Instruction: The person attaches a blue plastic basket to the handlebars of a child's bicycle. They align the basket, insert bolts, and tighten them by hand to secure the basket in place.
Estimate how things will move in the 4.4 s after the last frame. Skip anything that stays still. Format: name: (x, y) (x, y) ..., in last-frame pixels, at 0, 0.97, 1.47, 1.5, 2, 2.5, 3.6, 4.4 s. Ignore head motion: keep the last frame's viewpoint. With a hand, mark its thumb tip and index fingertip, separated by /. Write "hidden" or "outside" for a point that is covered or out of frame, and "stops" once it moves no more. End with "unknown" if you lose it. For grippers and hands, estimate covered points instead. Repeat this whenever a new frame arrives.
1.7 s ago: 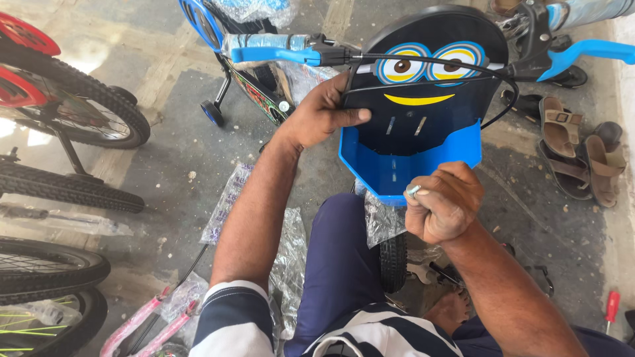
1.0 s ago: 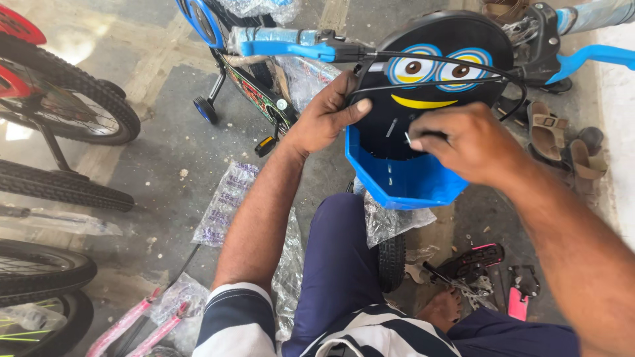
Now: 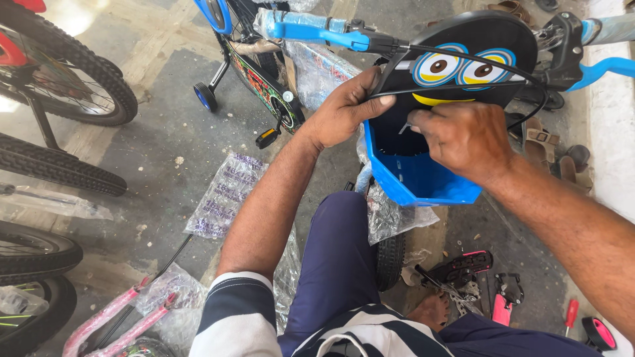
blue and black plastic basket with cartoon face: (437, 113) (450, 132) (466, 150) (465, 150) (455, 151) (415, 137) stops
small silver bolt: (409, 124) (419, 137) (436, 154) (435, 153) (429, 148) (422, 134) stops
left hand: (393, 101)/(397, 90) (413, 115)/(419, 99) (428, 139)/(431, 125) (427, 138)/(431, 123) (419, 154)/(420, 121) (328, 209)/(317, 199) (324, 240)/(317, 234) (341, 216)/(335, 205)
right hand: (422, 127)/(415, 121) (442, 146)/(431, 139) (448, 161)/(459, 152) (448, 160)/(459, 151) (442, 155)/(457, 149) (558, 215)/(555, 218) (450, 264)/(453, 264) (472, 296)/(474, 300)

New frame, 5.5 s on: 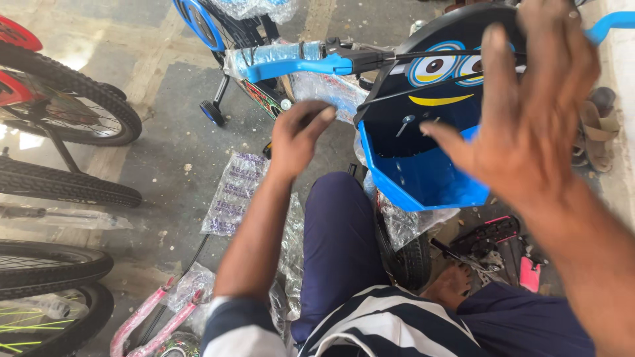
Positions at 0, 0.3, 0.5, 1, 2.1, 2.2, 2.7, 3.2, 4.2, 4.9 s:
blue and black plastic basket with cartoon face: (432, 117) (433, 112) (435, 113) (434, 118) (435, 120) (436, 118) (428, 117) (428, 118) (382, 93) (382, 93)
small silver bolt: (408, 119) (408, 117) (407, 116) (406, 117) hidden hidden hidden hidden (409, 68) (409, 68)
left hand: (332, 115)/(333, 110) (376, 103)/(382, 99) (387, 106)/(396, 94) (396, 103)/(401, 88) (394, 98)/(400, 81) (395, 98)/(403, 83) (393, 105)/(401, 89) (387, 105)/(397, 91) (302, 95)/(292, 85) (311, 158)/(301, 152)
right hand: (431, 133)/(485, 56) (424, 116)/(465, 42) (422, 118)/(462, 36) (420, 117)/(456, 41) (429, 114)/(464, 37) (426, 114)/(459, 33) (420, 116)/(449, 35) (419, 115)/(444, 34) (572, 121)/(601, 122) (469, 223)/(472, 226)

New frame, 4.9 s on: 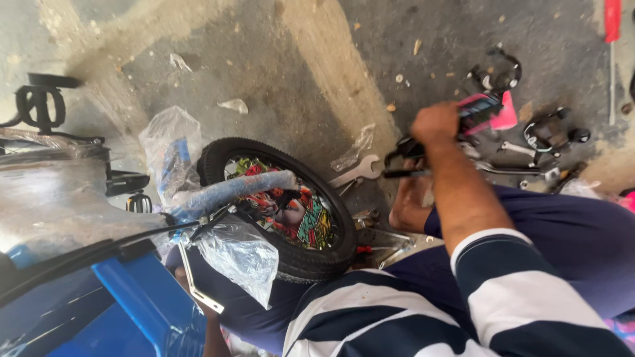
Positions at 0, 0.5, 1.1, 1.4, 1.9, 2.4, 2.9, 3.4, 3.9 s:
black and pink bicycle carrier rack: (458, 121) (442, 131) stops
small metal washer: (399, 78) (399, 78) (399, 78) (397, 86) (375, 104) hidden hidden hidden hidden
left hand: (190, 264)/(178, 264) (194, 264)/(184, 265) (191, 264)/(182, 266) (193, 259)/(186, 261) (166, 285)/(160, 287) outside outside outside outside
right hand: (419, 120)/(427, 115) (404, 81)/(406, 74) (405, 87)/(408, 78) (393, 84)/(399, 79) (357, 97)/(363, 95) outside outside outside outside

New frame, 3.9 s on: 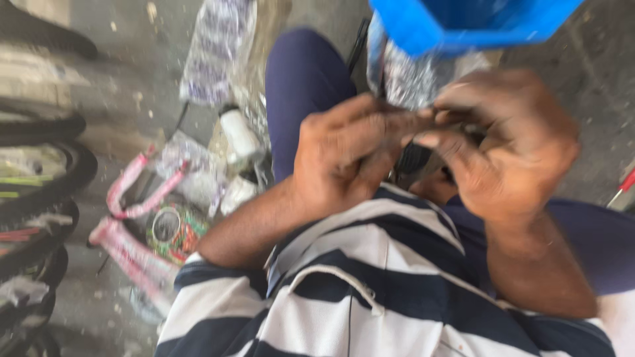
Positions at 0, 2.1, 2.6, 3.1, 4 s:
blue and black plastic basket with cartoon face: (466, 22) outside outside outside outside
small silver bolt: (429, 115) outside outside outside hidden
left hand: (401, 135)/(420, 111) outside outside unknown
right hand: (423, 130)/(447, 100) outside outside outside outside

